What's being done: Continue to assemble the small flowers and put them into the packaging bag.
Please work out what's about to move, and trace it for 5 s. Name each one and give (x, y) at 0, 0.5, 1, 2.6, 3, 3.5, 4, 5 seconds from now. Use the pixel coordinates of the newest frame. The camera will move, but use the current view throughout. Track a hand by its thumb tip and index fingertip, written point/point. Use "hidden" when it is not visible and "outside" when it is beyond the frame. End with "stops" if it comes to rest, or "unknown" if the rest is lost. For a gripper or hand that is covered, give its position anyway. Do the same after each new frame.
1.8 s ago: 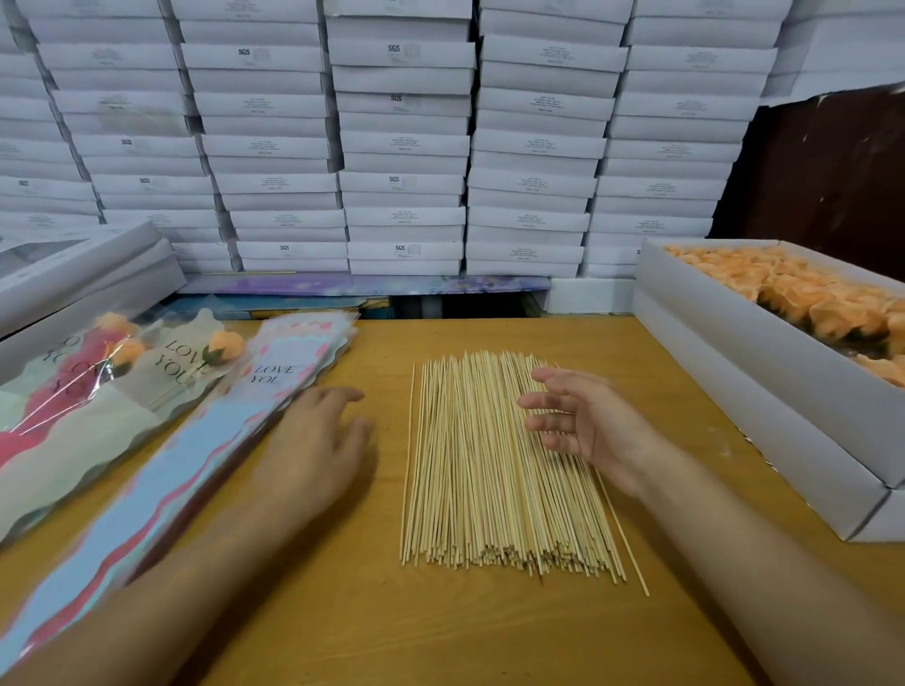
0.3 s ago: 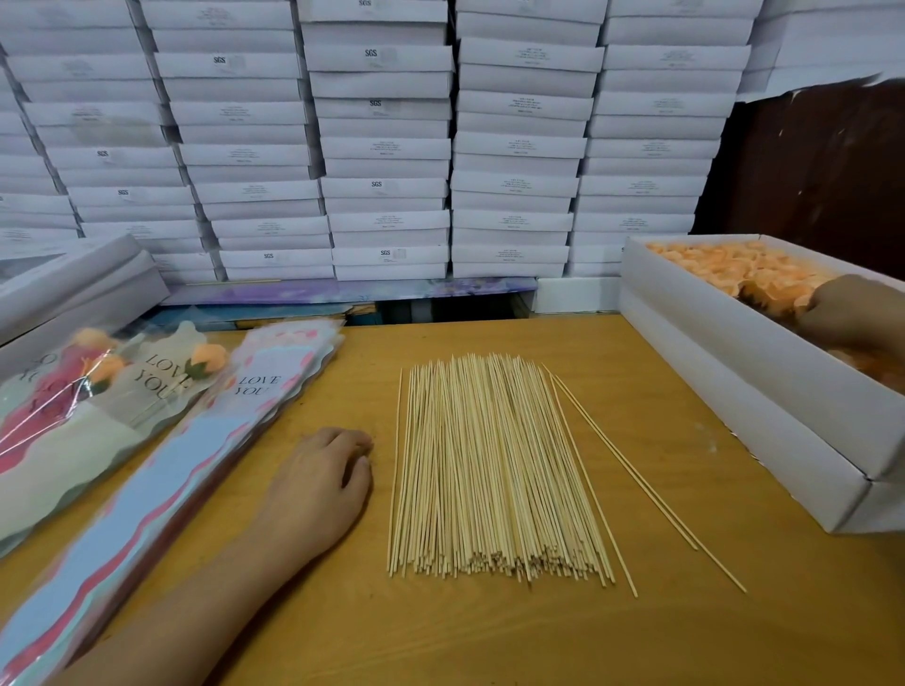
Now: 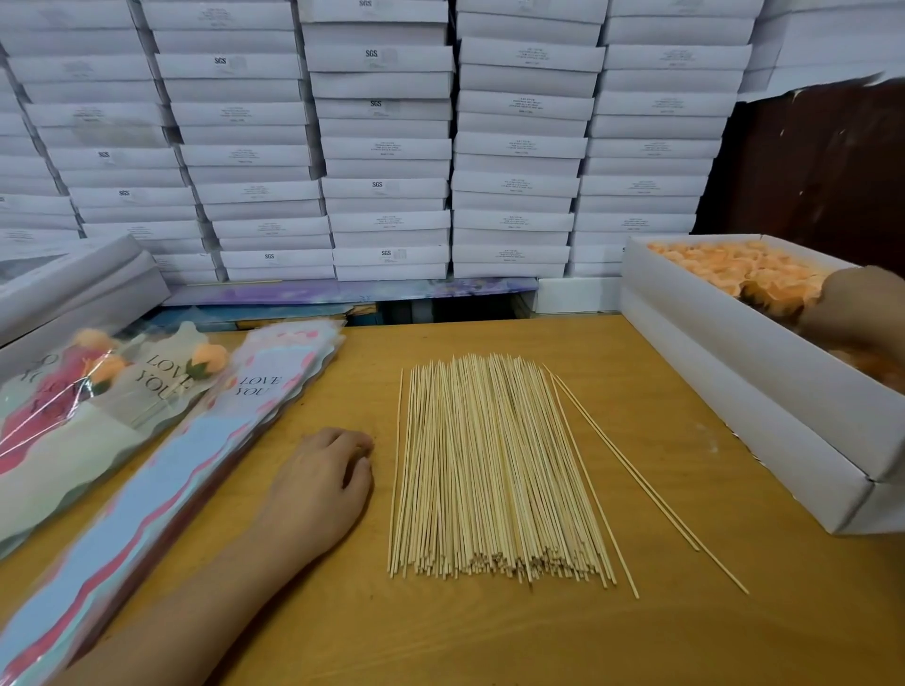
orange rose head: hidden hidden hidden hidden (515, 386) (460, 422) (416, 435) (392, 406)

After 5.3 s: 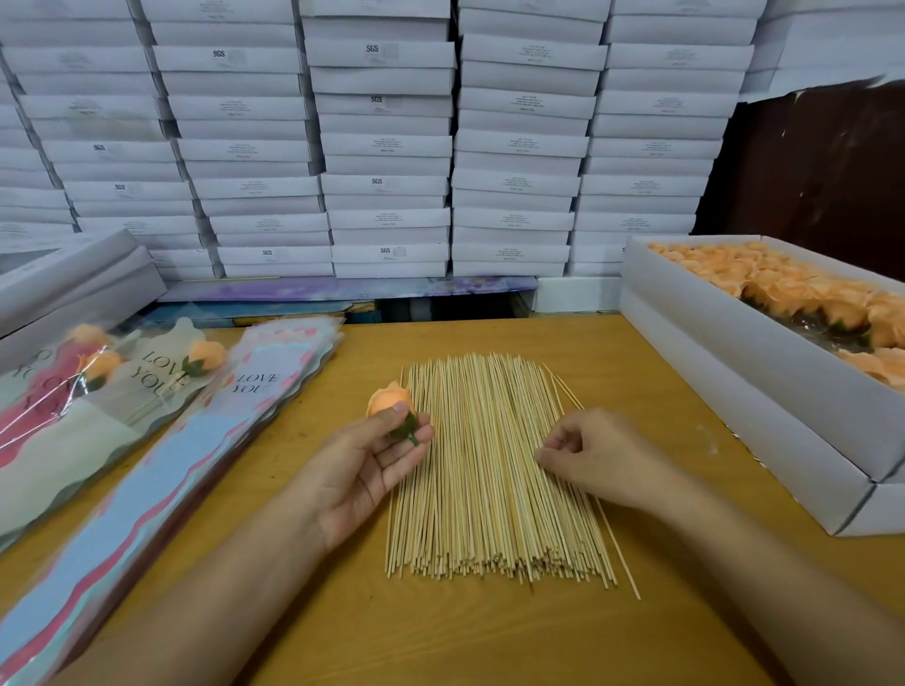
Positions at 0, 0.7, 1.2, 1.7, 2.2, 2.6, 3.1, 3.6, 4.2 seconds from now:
orange rose head: (392, 407) (394, 405) (399, 410) (398, 409) (396, 408) (376, 397) (358, 371) (368, 372) (374, 379)
thin bamboo stick: hidden hidden (564, 460) (560, 441) (547, 420) (553, 406) (551, 451) (563, 462) (570, 395)
left hand: (405, 413)/(417, 413) (405, 405)/(421, 415) (414, 417)/(422, 413) (414, 419)/(415, 410) (412, 417)/(421, 416) (394, 399)/(412, 404) (373, 364)/(393, 375) (384, 365)/(399, 377) (389, 372)/(406, 383)
right hand: (530, 451)/(542, 462) (537, 452)/(574, 469) (546, 447)/(560, 468) (552, 445)/(555, 457) (547, 433)/(536, 422) (564, 425)/(545, 416) (554, 458)/(552, 472) (561, 466)/(541, 468) (552, 388)/(536, 389)

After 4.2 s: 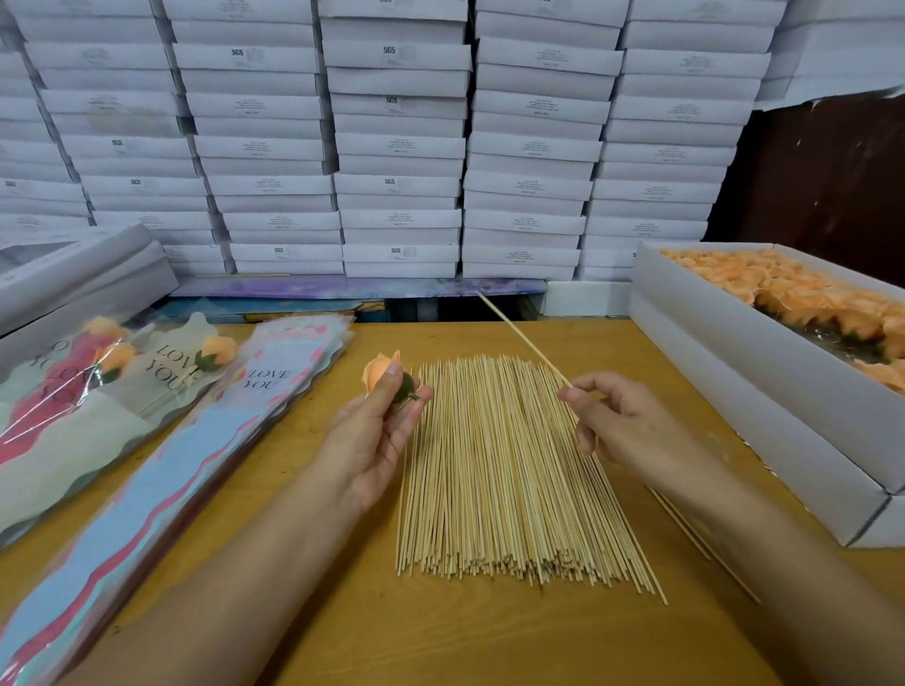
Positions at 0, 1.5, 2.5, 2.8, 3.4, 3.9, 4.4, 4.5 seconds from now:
thin bamboo stick: (583, 399) (550, 461) (554, 461) (555, 464) (560, 470) (572, 471) stops
right hand: (564, 391)/(549, 392) (543, 458)/(505, 439) (542, 456)/(507, 439) (538, 458)/(504, 441) (517, 450)/(505, 451) (503, 443)/(506, 455) (511, 438)/(506, 454) (505, 440)/(501, 443)

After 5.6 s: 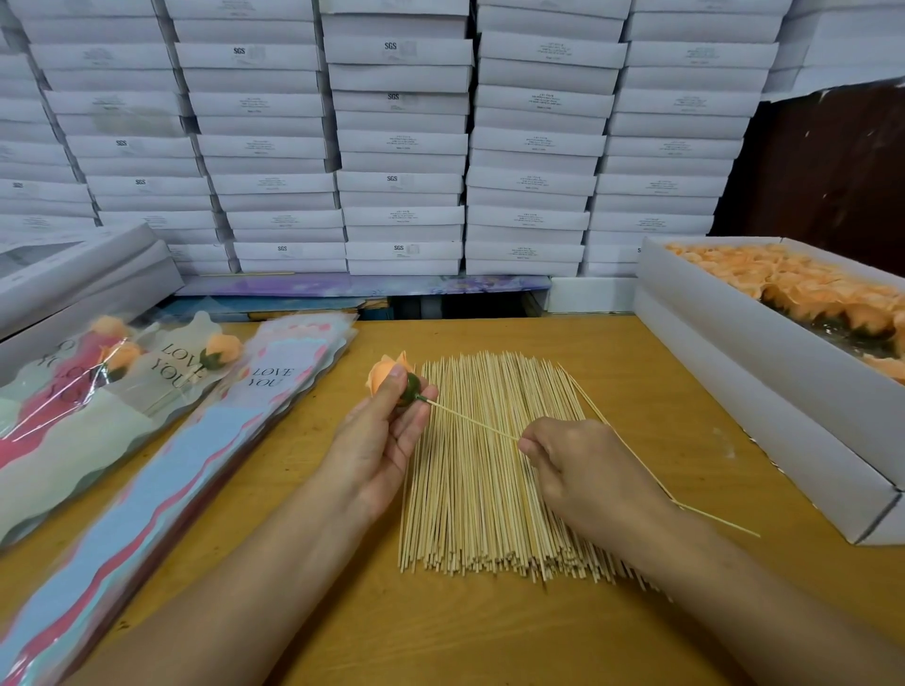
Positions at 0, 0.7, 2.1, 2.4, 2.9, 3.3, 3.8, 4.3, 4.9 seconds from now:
orange rose head: (392, 379) (388, 371) (526, 290) (531, 283) (534, 261) (547, 252) (534, 252) (539, 256) (526, 256)
thin bamboo stick: (571, 460) (554, 477) (516, 488) (519, 479) (521, 462) (528, 449) (526, 445) (535, 448) (528, 451)
light blue LOVE YOU packaging sleeve: (168, 475) (168, 475) (168, 475) (168, 475) (168, 475) (168, 475) (168, 475) (168, 475) (189, 468)
left hand: (406, 376)/(423, 383) (405, 363)/(426, 379) (533, 508)/(530, 492) (535, 497)/(529, 482) (532, 504)/(526, 482) (533, 515)/(527, 491) (529, 509)/(528, 488) (278, 371)/(280, 371) (252, 399)/(219, 401)
right hand: (523, 436)/(531, 462) (499, 446)/(499, 469) (513, 433)/(502, 406) (515, 438)/(507, 406) (516, 438)/(508, 405) (523, 429)/(517, 394) (518, 444)/(511, 405) (531, 446)/(518, 407) (524, 454)/(508, 410)

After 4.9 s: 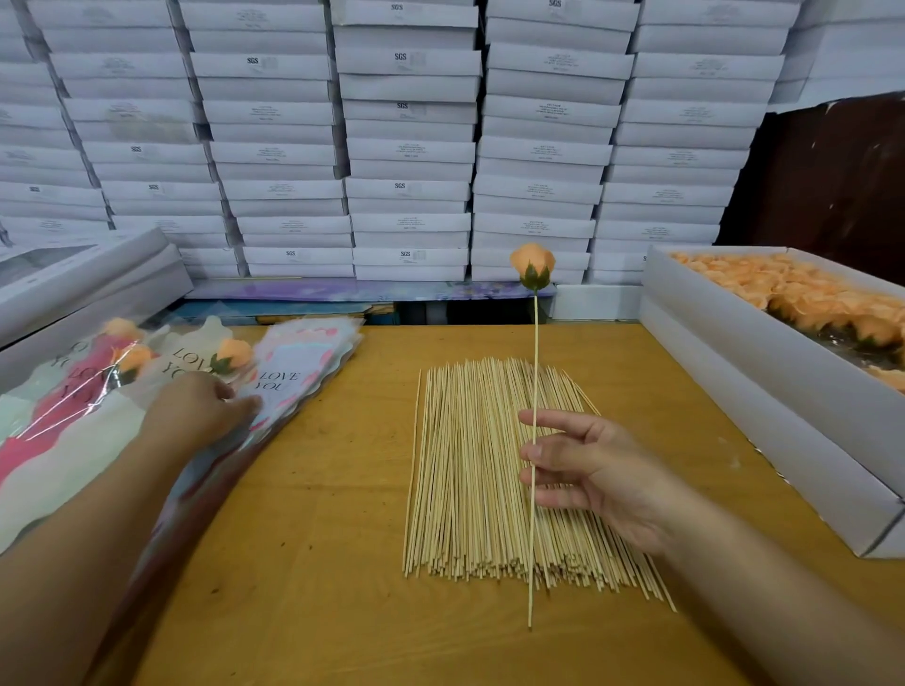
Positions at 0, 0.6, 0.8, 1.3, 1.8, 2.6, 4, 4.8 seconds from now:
orange rose head: (533, 265) (535, 263) (537, 261) (536, 265) (534, 262) (531, 267) (515, 278) (493, 264)
thin bamboo stick: (533, 458) (534, 454) (536, 453) (534, 456) (536, 456) (535, 460) (540, 481) (543, 485)
light blue LOVE YOU packaging sleeve: (198, 470) (149, 464) (190, 488) (259, 494) (319, 514) (358, 522) (479, 592) (496, 604)
left hand: (260, 402)/(228, 403) (256, 399)/(251, 398) (248, 396)/(248, 387) (325, 406)/(318, 405) (379, 449)/(361, 432) (392, 415)/(375, 439) (492, 548)/(505, 508) (499, 458)/(476, 447)
right hand: (529, 461)/(513, 416) (528, 459)/(514, 416) (529, 458)/(514, 416) (530, 460)/(514, 415) (529, 458)/(514, 417) (526, 460)/(513, 420) (531, 470)/(507, 436) (536, 481)/(508, 439)

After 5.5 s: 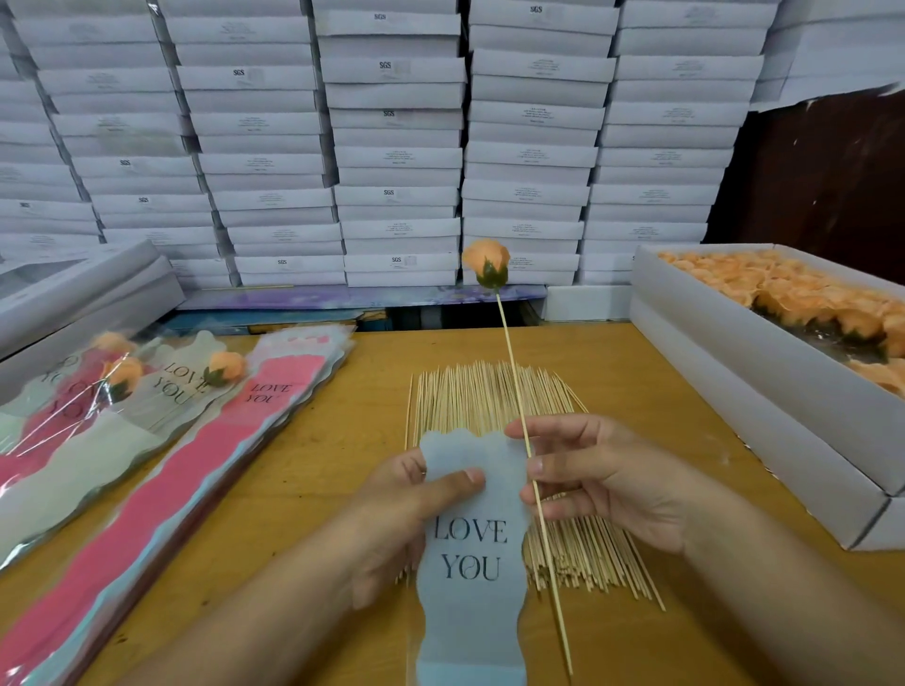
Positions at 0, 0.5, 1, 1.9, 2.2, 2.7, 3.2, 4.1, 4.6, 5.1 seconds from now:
orange rose head: (488, 262) (504, 260) (502, 262) (522, 217) (530, 126) (477, 206) (488, 225) (509, 235) (485, 250) (474, 220)
thin bamboo stick: (534, 480) (533, 463) (532, 465) (535, 406) (521, 303) (484, 374) (478, 406) (490, 427) (473, 444) (475, 398)
left hand: (484, 480)/(486, 473) (487, 497)/(495, 491) (474, 492)/(483, 500) (492, 529)/(478, 495) (488, 537)/(480, 503) (483, 525)/(476, 490) (475, 511)/(473, 486) (481, 524)/(481, 491) (472, 511)/(470, 480) (479, 522)/(474, 489)
right hand: (525, 479)/(502, 437) (522, 466)/(505, 428) (525, 469)/(505, 429) (527, 396)/(513, 360) (515, 293)/(507, 267) (475, 373)/(471, 349) (465, 407)/(468, 390) (486, 335)/(483, 337) (466, 388)/(465, 387) (468, 403)/(470, 387)

